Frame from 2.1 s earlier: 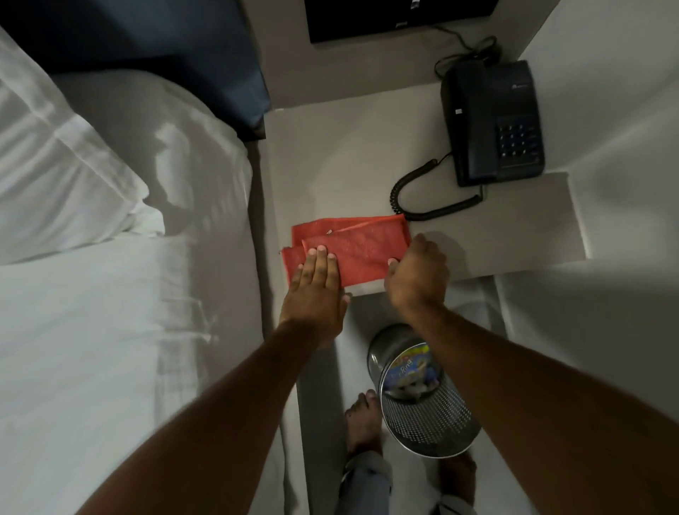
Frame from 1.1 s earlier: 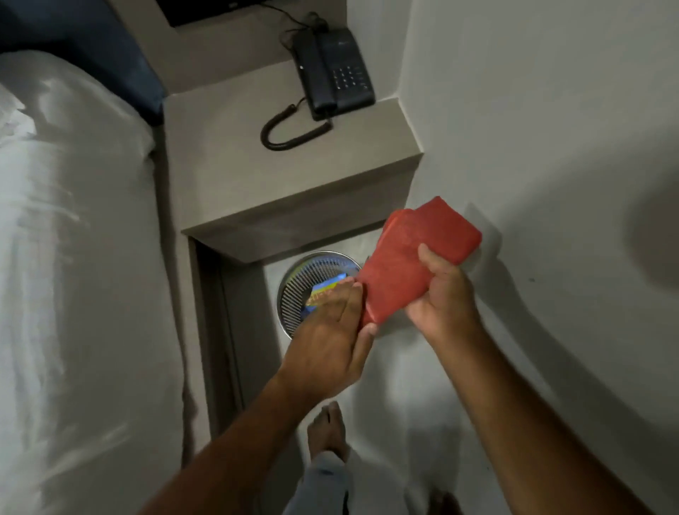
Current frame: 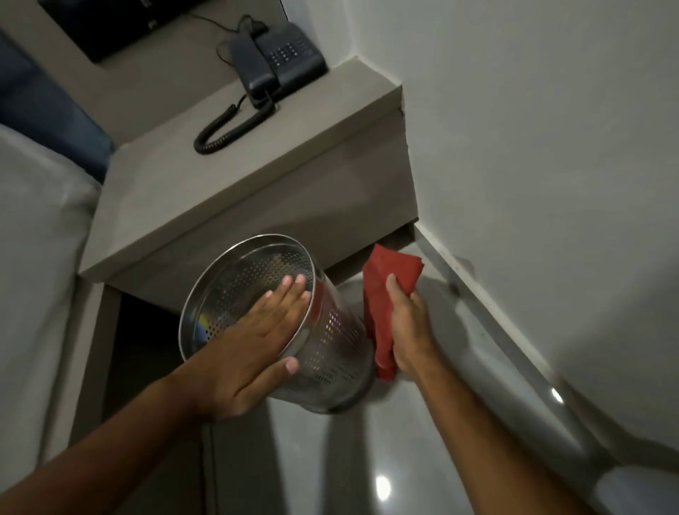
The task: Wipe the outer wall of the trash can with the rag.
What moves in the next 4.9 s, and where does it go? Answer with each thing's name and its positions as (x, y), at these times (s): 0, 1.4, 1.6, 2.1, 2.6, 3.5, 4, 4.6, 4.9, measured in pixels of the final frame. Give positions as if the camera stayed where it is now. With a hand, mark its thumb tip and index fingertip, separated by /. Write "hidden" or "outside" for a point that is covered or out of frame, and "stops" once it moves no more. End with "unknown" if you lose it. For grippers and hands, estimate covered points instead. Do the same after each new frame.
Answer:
red rag: (384, 297) (334, 255) (371, 337) (374, 331) (335, 259) (349, 291) (371, 333) (334, 281) (326, 278)
perforated metal trash can: (281, 324) (266, 322) (271, 322) (269, 321) (267, 328) (265, 323) (257, 325) (255, 326) (250, 334)
left hand: (298, 355)/(306, 287) (310, 291)/(308, 253) (308, 295)/(307, 257) (309, 292)/(306, 254) (311, 315)/(308, 261) (305, 255)/(294, 232) (301, 300)/(293, 252) (285, 253)/(284, 233) (294, 309)/(287, 257)
right hand: (385, 272)/(374, 274) (329, 267)/(308, 262) (353, 332)/(353, 308) (350, 322)/(352, 324) (328, 269)/(306, 269) (341, 296)/(328, 299) (342, 328)/(351, 328) (323, 282)/(306, 293) (308, 291)/(308, 271)

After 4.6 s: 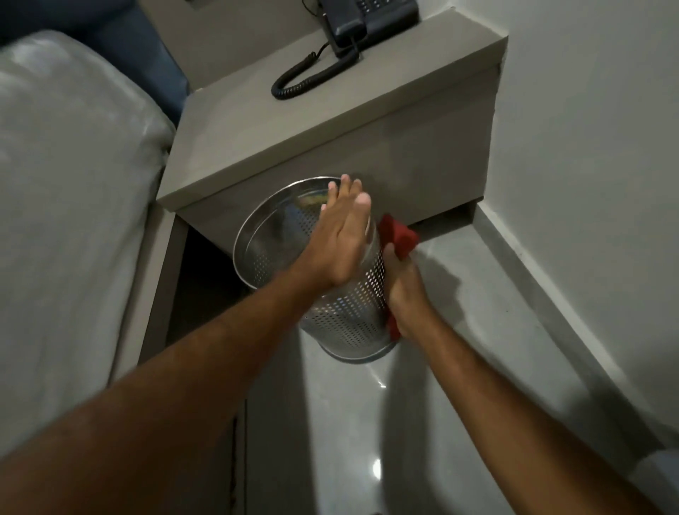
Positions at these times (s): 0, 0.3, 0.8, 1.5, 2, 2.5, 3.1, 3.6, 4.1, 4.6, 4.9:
red rag: (396, 242) (393, 235) (387, 248) (392, 282) (395, 285) (385, 212) (379, 264) (377, 218) (369, 209) (379, 209) (409, 315)
perforated metal trash can: (318, 271) (315, 275) (305, 274) (306, 271) (305, 269) (311, 275) (298, 275) (303, 279) (296, 275) (307, 279) (303, 280)
left hand: (364, 198)/(358, 183) (367, 255)/(361, 206) (364, 245)/(359, 204) (357, 226)/(351, 197) (355, 223)/(346, 197) (363, 238)/(352, 200) (352, 237)/(342, 204) (356, 210)/(335, 194) (352, 215)/(333, 202) (337, 206)/(329, 194) (351, 245)/(352, 206)
right hand: (386, 241)/(365, 251) (376, 244)/(374, 227) (366, 259)/(360, 236) (373, 288)/(381, 264) (369, 283)/(376, 272) (375, 218)/(359, 213) (360, 278)/(368, 249) (358, 230)/(356, 221) (356, 231)/(341, 209) (371, 215)/(354, 225) (376, 311)/(373, 325)

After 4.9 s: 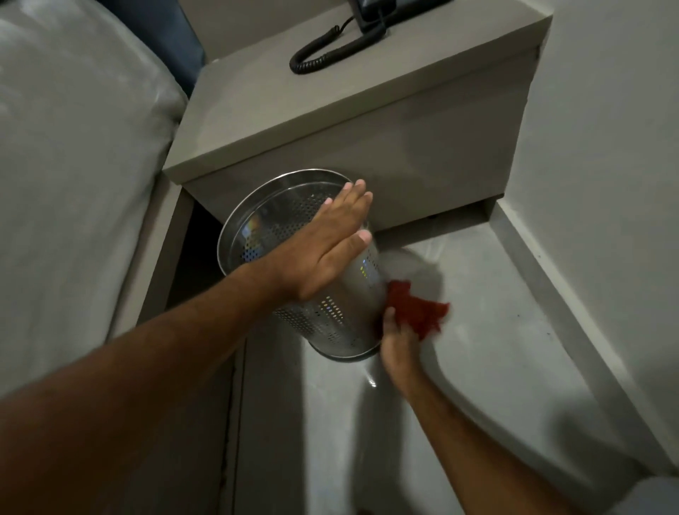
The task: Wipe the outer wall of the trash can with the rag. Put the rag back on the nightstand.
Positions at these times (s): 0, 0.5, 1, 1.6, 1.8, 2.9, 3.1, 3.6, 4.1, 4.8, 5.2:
red rag: (414, 311) (409, 301) (418, 299) (410, 298) (386, 234) (420, 299) (405, 209) (399, 258) (367, 65) hidden outside
perforated metal trash can: (308, 265) (301, 266) (314, 271) (306, 283) (304, 285) (323, 264) (322, 264) (312, 262) (294, 229) stops
left hand: (361, 232)/(365, 191) (356, 194)/(350, 176) (373, 223)/(368, 173) (364, 226)/(353, 181) (345, 275)/(348, 214) (368, 188)/(364, 174) (357, 209)/(350, 175) (355, 248)/(362, 202) (205, 93)/(310, 158) unknown
right hand: (381, 304)/(375, 319) (383, 291)/(374, 311) (391, 300)/(393, 279) (396, 302)/(386, 317) (376, 242)/(358, 242) (407, 298)/(399, 311) (389, 219)/(373, 226) (382, 257)/(365, 263) outside unknown

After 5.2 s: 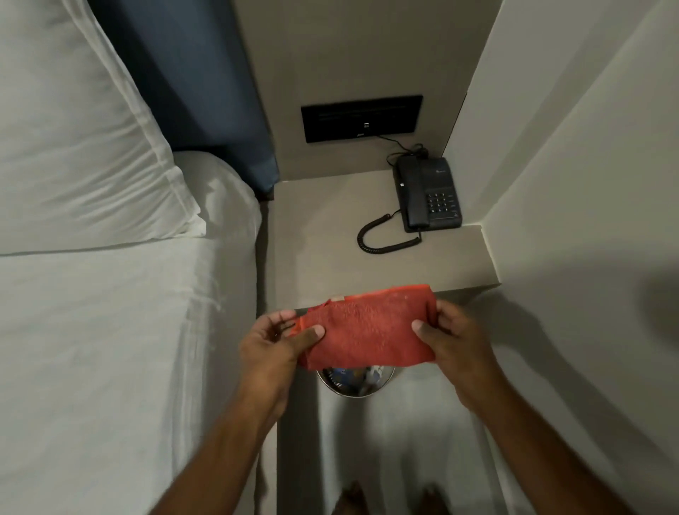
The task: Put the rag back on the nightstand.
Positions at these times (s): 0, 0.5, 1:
red rag: (367, 329) (347, 267) (341, 267)
left hand: (321, 332)/(299, 312) (317, 264)/(304, 251) (310, 263)/(300, 251)
right hand: (414, 324)/(413, 307) (378, 265)/(383, 258) (365, 266)/(381, 267)

